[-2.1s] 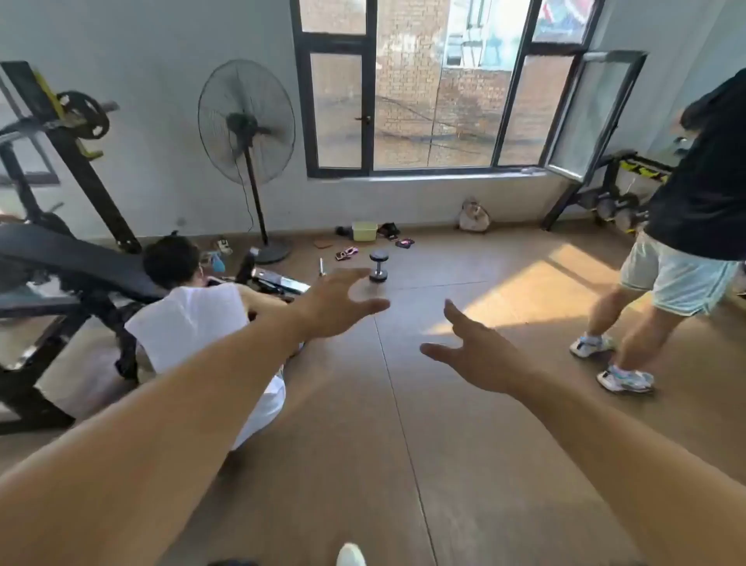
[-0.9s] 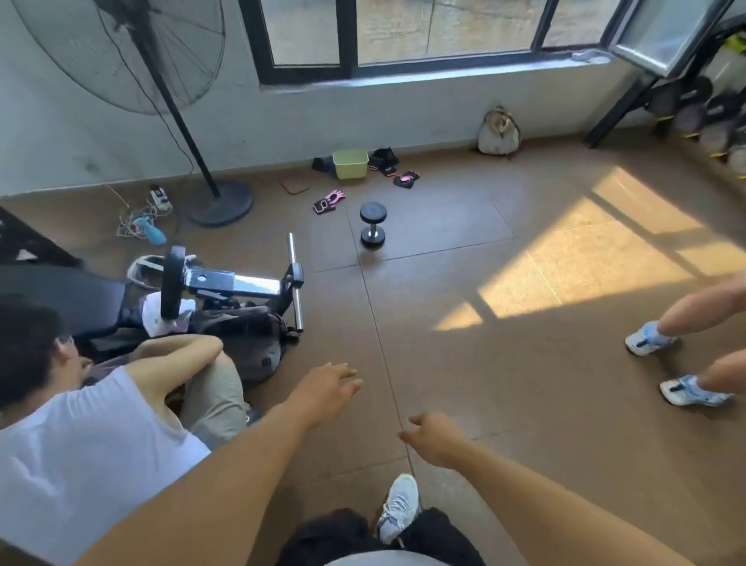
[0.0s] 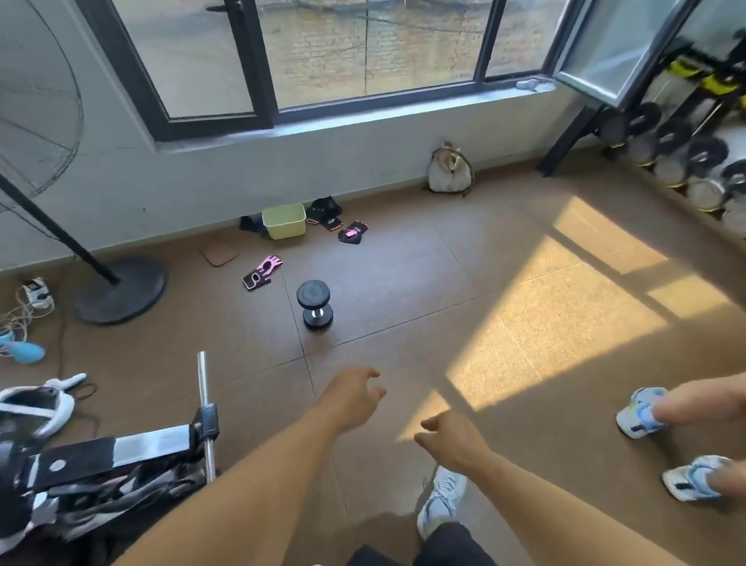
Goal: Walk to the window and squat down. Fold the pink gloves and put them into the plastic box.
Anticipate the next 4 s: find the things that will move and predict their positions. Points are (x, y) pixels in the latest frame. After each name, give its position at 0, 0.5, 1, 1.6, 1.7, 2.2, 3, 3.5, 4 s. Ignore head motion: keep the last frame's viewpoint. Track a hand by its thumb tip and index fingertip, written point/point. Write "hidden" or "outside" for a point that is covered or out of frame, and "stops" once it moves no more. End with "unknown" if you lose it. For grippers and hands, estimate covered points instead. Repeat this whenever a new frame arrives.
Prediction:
left hand: (384, 388)/(377, 375) (454, 272)/(442, 269) (431, 195)/(426, 201) (371, 146)/(364, 151) (360, 141)/(352, 147) (313, 138)/(306, 145) (270, 123)/(266, 129) (242, 203)/(240, 205) (257, 274)/(248, 270)
right hand: (416, 438)/(424, 429) (490, 306)/(492, 305) (468, 207)/(470, 209) (411, 146)/(409, 151) (400, 140)/(398, 146) (349, 132)/(349, 134) (296, 130)/(295, 133) (272, 194)/(272, 197) (274, 263)/(264, 257)

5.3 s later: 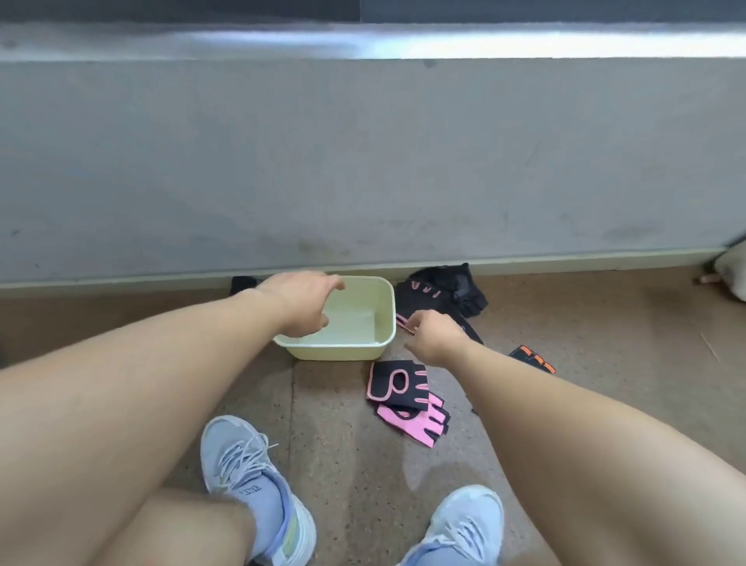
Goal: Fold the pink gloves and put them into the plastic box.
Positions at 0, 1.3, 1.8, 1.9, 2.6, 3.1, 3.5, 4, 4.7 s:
pink fingerless glove: (503, 400) (503, 400) (503, 400) (519, 405) (441, 375) (462, 355) (434, 345) (428, 351) (430, 410)
black glove with pink trim: (399, 384) (391, 377) (397, 367) (401, 369) (393, 367) stops
black and orange glove: (532, 361) (532, 361) (532, 361) (532, 361) (402, 345) (406, 351) (389, 332) (381, 324) (392, 299)
left hand: (330, 315)/(340, 281) (364, 350)/(373, 340) (389, 362)/(391, 355) (396, 365)/(401, 357) (400, 348)/(403, 303) (380, 330)/(388, 321) (410, 346)/(411, 323) (396, 340)/(389, 329) (369, 296)/(378, 274)
right hand: (412, 338)/(408, 331) (406, 424)/(406, 379) (434, 374)/(433, 358) (473, 381)/(482, 353) (439, 346)/(419, 337) (453, 341)/(452, 346) (429, 306)/(412, 308) (423, 337)/(415, 334) (424, 375)/(412, 377)

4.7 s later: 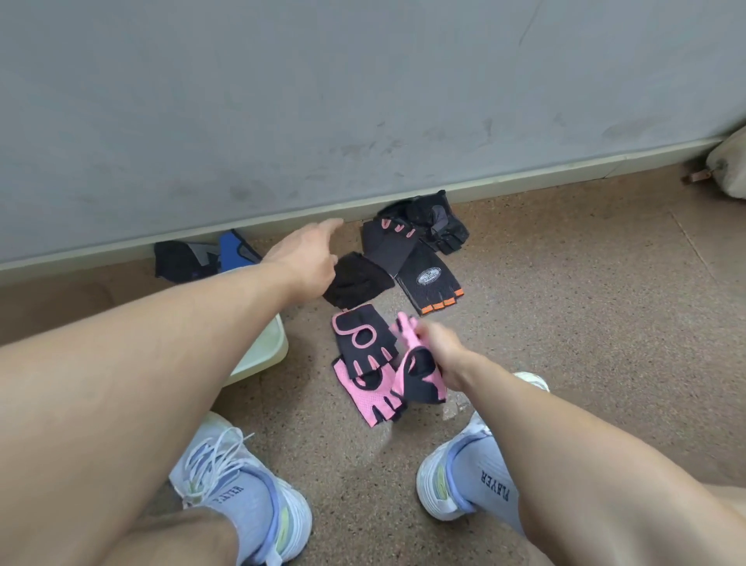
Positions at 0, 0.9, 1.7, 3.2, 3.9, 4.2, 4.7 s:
pink fingerless glove: (371, 394) (350, 294) (280, 247) (316, 286) (285, 301) (266, 287) (202, 314)
pink fingerless glove: (418, 368) (333, 320) (242, 382) (217, 358) (177, 406) (162, 368) hidden
left hand: (331, 254)/(339, 222) (327, 242)/(307, 253) (185, 98)/(314, 192) (289, 228)/(339, 241) (272, 303)/(269, 247) (217, 308)/(227, 308) (124, 342)/(119, 339)
right hand: (409, 333)/(395, 337) (351, 285)/(363, 283) (176, 245)/(170, 146) (236, 221)/(249, 184) (252, 251)/(241, 216) (228, 220)/(205, 207) (159, 283)/(156, 269)

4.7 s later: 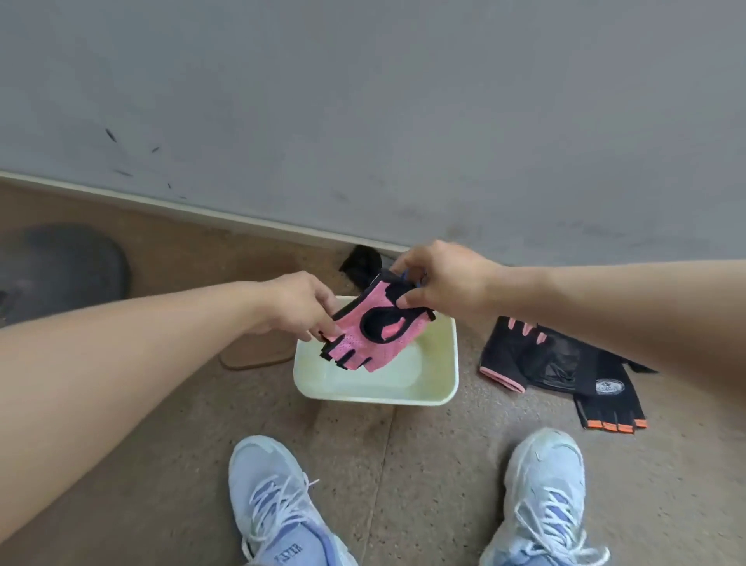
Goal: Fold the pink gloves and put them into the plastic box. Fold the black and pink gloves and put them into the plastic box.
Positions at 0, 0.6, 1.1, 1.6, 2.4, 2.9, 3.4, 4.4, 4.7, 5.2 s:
pink fingerless glove: (377, 326) (370, 350) (361, 348) (336, 320) stops
black glove with pink trim: (511, 354) (511, 354) (511, 354) (511, 354) (454, 354) (453, 359) (471, 336) (481, 377) (488, 365) (463, 340)
black glove with pink trim: hidden (562, 318) (562, 318) (562, 318) (562, 318) (558, 336) (549, 309) (531, 324) (556, 300) (520, 301)
black and orange glove: (562, 363) (562, 363) (562, 363) (562, 363) (505, 345) (531, 360) stops
left hand: (341, 336)/(339, 331) (336, 345)/(354, 326) (379, 391)/(378, 349) (385, 293)/(387, 301) (481, 391)/(477, 356) (480, 391)/(484, 352) (473, 338)/(481, 294) (506, 317)/(524, 343) (471, 357)/(498, 348) (492, 341)/(500, 318)
right hand: (399, 301)/(396, 286) (393, 350)/(393, 352) (437, 323)/(451, 291) (450, 308)/(453, 302) (504, 350)/(504, 365) (556, 366)/(557, 344) (565, 317)/(547, 307) (510, 345)/(522, 346) (556, 312)/(559, 315) (533, 317)/(517, 316)

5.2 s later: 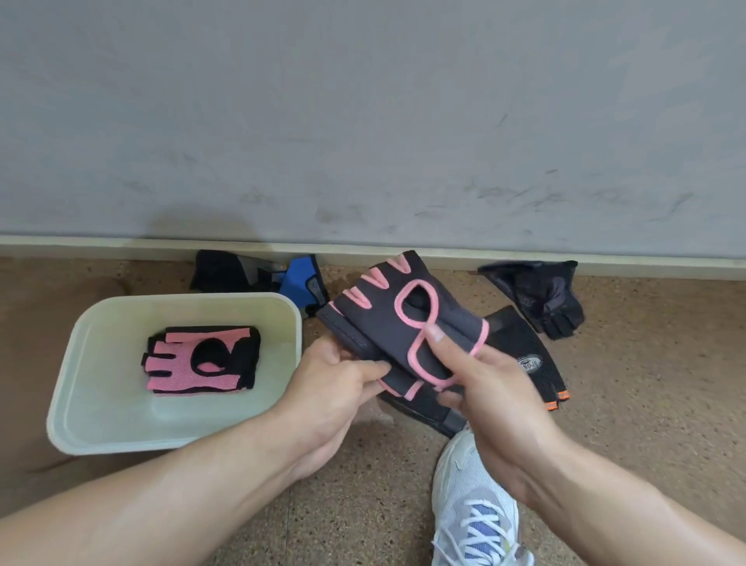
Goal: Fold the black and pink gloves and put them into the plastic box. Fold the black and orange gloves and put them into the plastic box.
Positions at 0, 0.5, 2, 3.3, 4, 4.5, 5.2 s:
black glove with pink trim: (367, 350) (347, 320) (338, 355) (257, 344) hidden hidden hidden
black glove with pink trim: (410, 317) (400, 327) (387, 386) (244, 391) (245, 377) (211, 363) (211, 363)
black and orange glove: (425, 408) (425, 408) (425, 408) (425, 408) (425, 408) (413, 382) (404, 356)
left hand: (388, 367)/(396, 331) (383, 340)/(373, 318) (378, 361)/(379, 352) (158, 379)/(152, 334) (146, 372)/(143, 327) (284, 331)/(276, 269) (404, 329)/(404, 337)
right hand: (433, 330)/(414, 329) (414, 358)/(400, 337) (407, 361)/(400, 351) (265, 379)/(276, 379) (290, 354)/(270, 340) (425, 363)/(436, 337) (460, 361)/(453, 354)

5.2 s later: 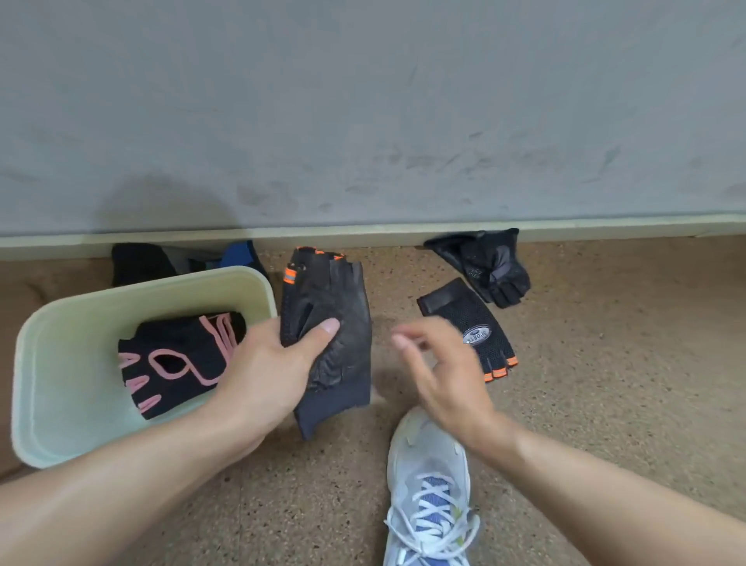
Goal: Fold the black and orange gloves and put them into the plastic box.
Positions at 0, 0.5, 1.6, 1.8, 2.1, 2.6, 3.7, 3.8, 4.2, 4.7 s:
black and orange glove: (326, 338) (315, 346) (266, 362) (249, 350) (180, 321) (183, 291) hidden hidden hidden hidden
black and orange glove: (470, 330) (438, 319) (277, 253) (235, 299) (258, 293) (270, 300) (165, 360) (178, 357) (167, 349) (174, 359)
left hand: (332, 310)/(336, 319) (312, 330)/(323, 311) (241, 328)/(259, 307) (246, 327)/(264, 298) (243, 341)/(257, 290) (255, 315)/(269, 280) (121, 373)/(123, 313) (130, 372)/(145, 319) (173, 383)/(171, 342) (124, 327)/(133, 279)
right hand: (397, 338)/(393, 331) (452, 309)/(465, 321) (329, 251)/(314, 236) (285, 310)/(274, 310) (298, 325)/(294, 332) (327, 314)/(327, 313) unknown

